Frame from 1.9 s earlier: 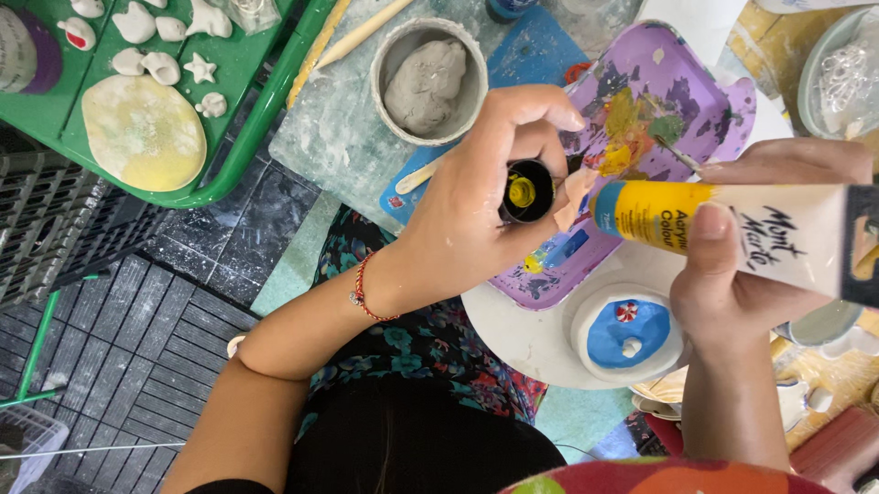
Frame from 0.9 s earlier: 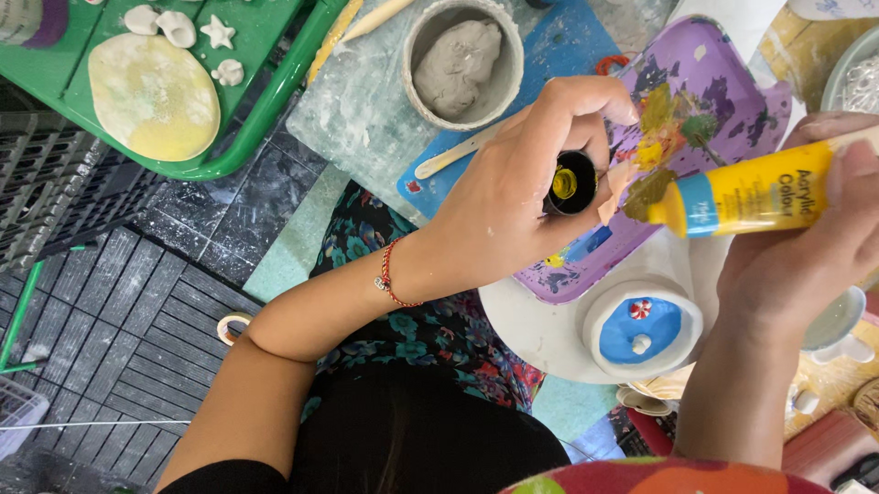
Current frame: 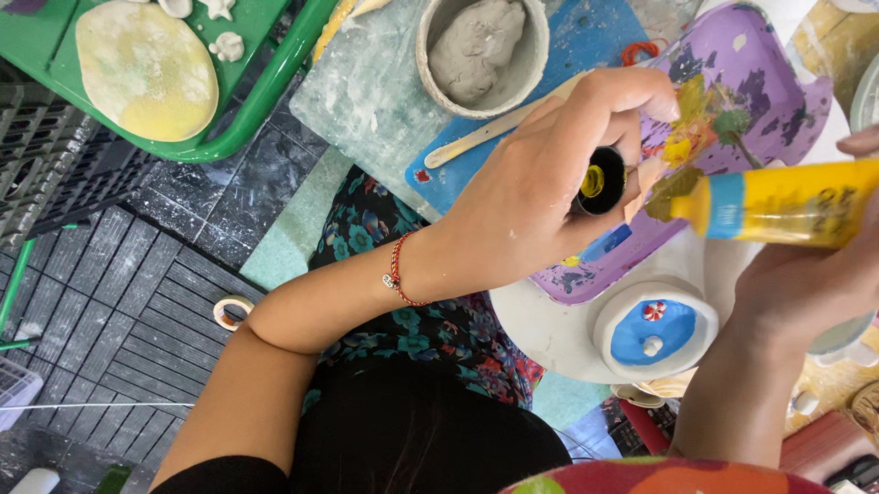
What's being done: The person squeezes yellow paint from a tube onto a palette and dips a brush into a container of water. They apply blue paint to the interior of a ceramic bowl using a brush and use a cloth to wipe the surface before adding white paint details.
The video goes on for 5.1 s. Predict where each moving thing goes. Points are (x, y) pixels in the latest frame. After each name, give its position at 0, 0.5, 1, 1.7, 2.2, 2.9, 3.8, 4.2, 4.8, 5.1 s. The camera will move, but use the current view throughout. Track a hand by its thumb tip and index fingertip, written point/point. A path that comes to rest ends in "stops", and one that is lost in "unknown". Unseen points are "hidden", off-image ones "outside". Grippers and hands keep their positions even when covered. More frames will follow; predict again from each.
yellow acrylic paint tube: (810, 204) (770, 249) (828, 248) (829, 263) outside (470, 343) (197, 380) (221, 339) (111, 437) (199, 310)
black paint tube cap: (599, 180) (604, 182) (599, 180) (612, 215) hidden hidden hidden hidden hidden hidden
left hand: (653, 187)/(649, 115) (654, 191)/(655, 116) (640, 194)/(647, 115) (620, 227)/(672, 88) (605, 231)/(702, 81) (450, 269)/(403, 142) (376, 226)/(287, 129) (370, 209)/(230, 107) (331, 257)/(206, 132) (247, 150)/(108, 96)
right hand: (823, 180)/(823, 157) (771, 250)/(815, 217) outside/(856, 243) outside outside (653, 180)/(739, 176) (504, 309)/(505, 83) (484, 230)/(521, 79) (422, 293)/(444, 184) (469, 160)/(456, 188)

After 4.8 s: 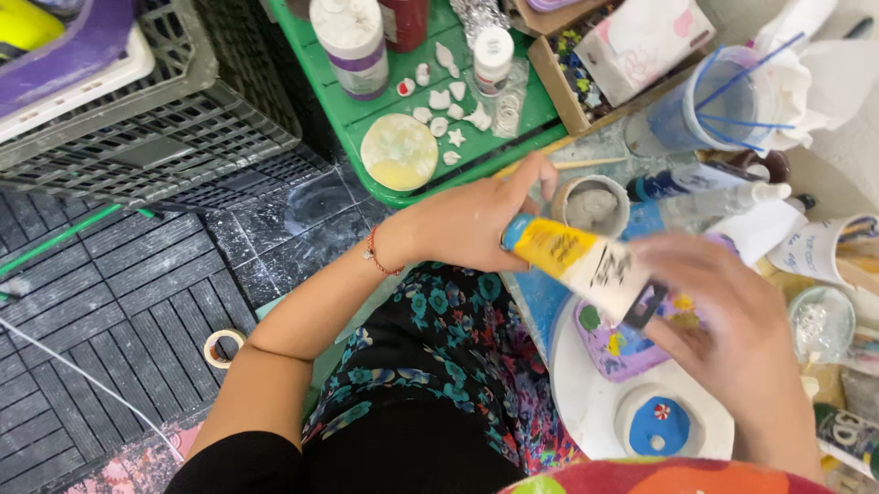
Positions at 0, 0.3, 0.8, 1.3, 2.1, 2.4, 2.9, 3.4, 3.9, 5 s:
yellow acrylic paint tube: (584, 265) (568, 249) (505, 214) (470, 152) outside outside (39, 86) outside hidden hidden
blue-handled paintbrush: (740, 338) (740, 338) (740, 338) (740, 338) (740, 338) (740, 338) (740, 338) (740, 338) (740, 338) outside
purple paint palette: (652, 318) (652, 318) (652, 318) (652, 318) (652, 318) (652, 318) (652, 318) (652, 318) (652, 318) (711, 329)
left hand: (530, 271)/(547, 191) (527, 204)/(520, 161) (470, 191)/(477, 142) (478, 175)/(458, 112) (177, 85)/(100, 53) (130, 93)/(50, 63) (94, 75)/(10, 53) (521, 128)/(537, 73) (735, 348)/(714, 326) (715, 322)/(741, 273)
right hand: (618, 293)/(669, 247) (616, 257)/(595, 269) (575, 220)/(606, 171) (529, 194)/(529, 137) (100, 26)/(92, 20) (63, 7)/(80, 15) (137, 46)/(128, 7) (544, 144)/(552, 34) (858, 408)/outside outside

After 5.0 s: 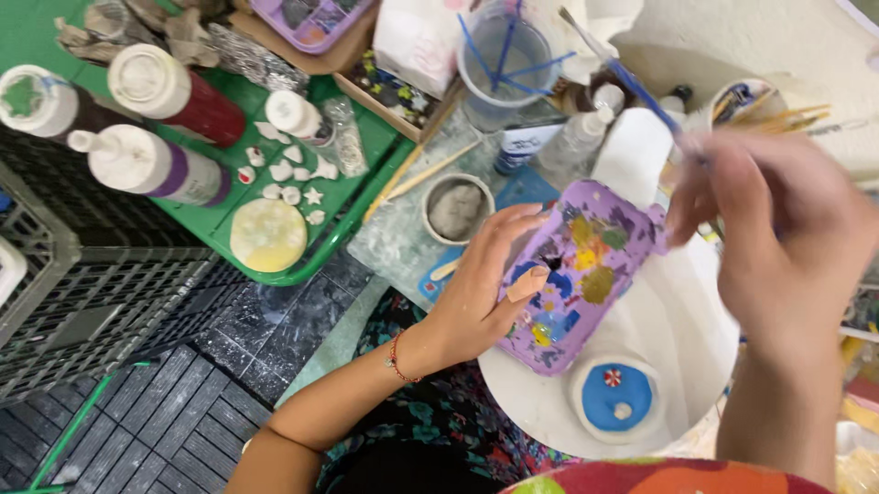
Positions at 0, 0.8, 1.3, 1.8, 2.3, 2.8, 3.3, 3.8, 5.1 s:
blue-handled paintbrush: (639, 89) (549, 48) (507, 29) (507, 29) (507, 29) (507, 29) (507, 29) (508, 13) (524, 35)
yellow-handled paintbrush: hidden hidden hidden (589, 316) (613, 325) (602, 35) (485, 51) (485, 51) hidden
purple paint palette: (574, 274) (567, 255) (578, 259) (563, 259) (557, 259) (575, 287) stops
left hand: (542, 278)/(541, 218) (484, 227)/(480, 178) (530, 261)/(517, 208) (509, 249)/(522, 211) (503, 247)/(515, 210) (543, 291)/(532, 236) (539, 282)/(528, 228) stops

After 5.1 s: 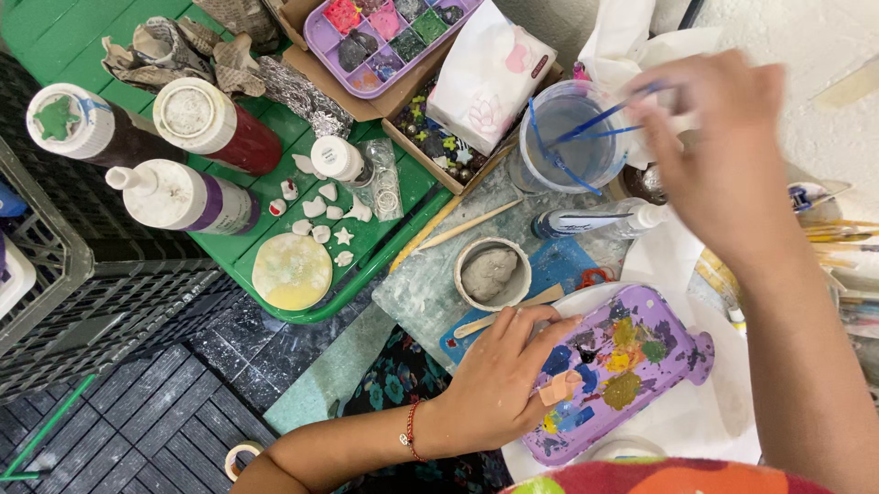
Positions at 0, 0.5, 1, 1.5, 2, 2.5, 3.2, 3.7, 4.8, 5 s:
blue-handled paintbrush: (591, 123) (600, 154) stops
thin blue-handled paintbrush: (611, 132) (631, 106) (689, 98) (706, 129) outside outside outside (798, 370) outside (724, 383)
white paper tissue: (666, 254) (666, 254) (666, 254) (666, 254) (692, 216) (745, 268) (842, 364) (804, 409) (736, 360) (767, 441)
left hand: (579, 386)/(576, 322) (577, 384)/(571, 321) (575, 382)/(572, 322) (575, 371)/(586, 326) (702, 304)/(716, 276) (721, 225)/(719, 217) (804, 420)/(824, 365) (804, 411)/(878, 393) (717, 355)/(781, 342) (751, 431)/(843, 453)
right hand: (651, 118)/(655, 108) (680, 98)/(692, 91) (838, 80)/(807, 92) (861, 139)/(840, 148) outside outside outside (851, 478)/(872, 483) outside (780, 480)/(801, 487)

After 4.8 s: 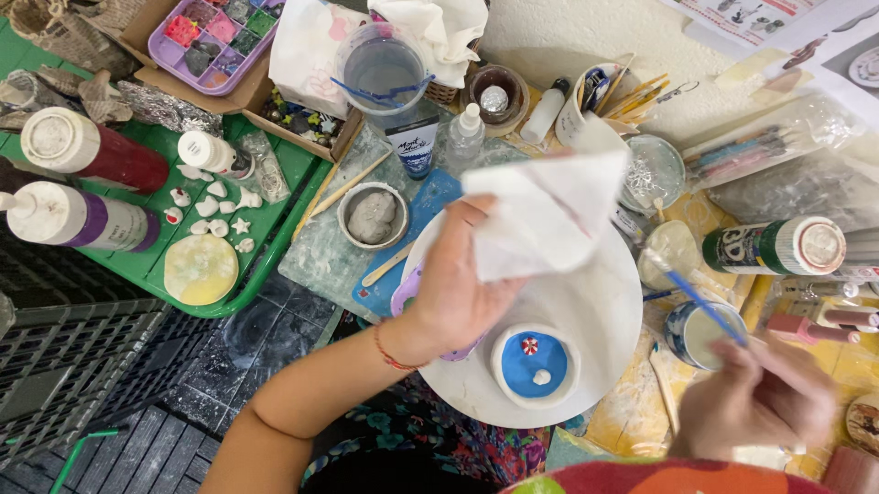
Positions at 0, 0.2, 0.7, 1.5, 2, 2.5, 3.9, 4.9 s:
thin blue-handled paintbrush: (700, 302) (568, 248) (587, 314) (586, 337) (561, 319) (622, 359) (628, 378) (595, 297)
white paper tissue: (547, 215) (579, 267) (549, 260) (511, 240) (555, 282) (558, 280) (345, 340) (442, 337)
left hand: (485, 199)/(541, 176) (521, 247)/(593, 237) (493, 212)/(501, 252) (461, 231)/(521, 189) (479, 272)/(558, 220) (502, 286)/(579, 241) (324, 321)/(350, 291) (474, 369)/(442, 325)
right hand: (732, 334)/(746, 345) (619, 305)/(633, 303) (606, 339)/(613, 332) (640, 386)/(645, 386) (613, 373)/(622, 367) (678, 406)/(689, 403) (699, 402)/(672, 382) (634, 294)/(620, 296)

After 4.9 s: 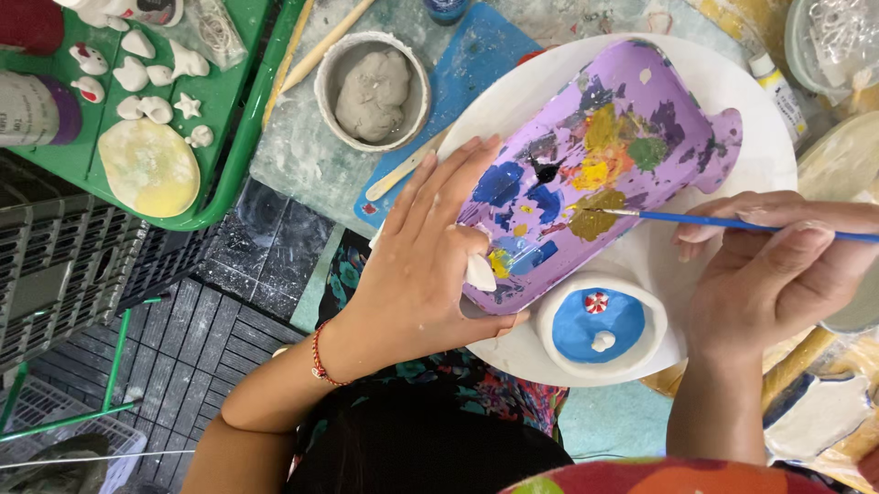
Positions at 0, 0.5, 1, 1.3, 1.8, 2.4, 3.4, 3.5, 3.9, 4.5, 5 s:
thin blue-handled paintbrush: (728, 224) (719, 217) (714, 217) (723, 219) (861, 326) (832, 458) (816, 430) (796, 440) (815, 418) (774, 418) (768, 418)
white paper tissue: (479, 272) (477, 271) (476, 270) (476, 269) (431, 388) (466, 407) (616, 458) (643, 473) (646, 466) (633, 446) (627, 442)
small white bowl with blue interior: (600, 327) (600, 327) (600, 327) (600, 327) (600, 327) (645, 399) (658, 365) (656, 370) (632, 383) (623, 365) (625, 364)
left hand: (522, 318)/(481, 257) (522, 317)/(478, 261) (523, 316)/(480, 259) (524, 316)/(477, 257) (524, 370)/(439, 363) (527, 463)/(484, 422) (605, 354)/(687, 313) (612, 421)/(667, 298) outside/(595, 342) (588, 482)/(592, 324) (588, 480)/(597, 320)
right hand: (814, 230)/(772, 223) (787, 229)/(759, 223) (798, 226)/(763, 216) (825, 234)/(773, 222) (871, 481)/outside (558, 386)/(736, 405) outside/(814, 462) (839, 459)/(802, 454) (824, 420)/(790, 400) (711, 377)/(766, 423) (689, 393)/(768, 415)

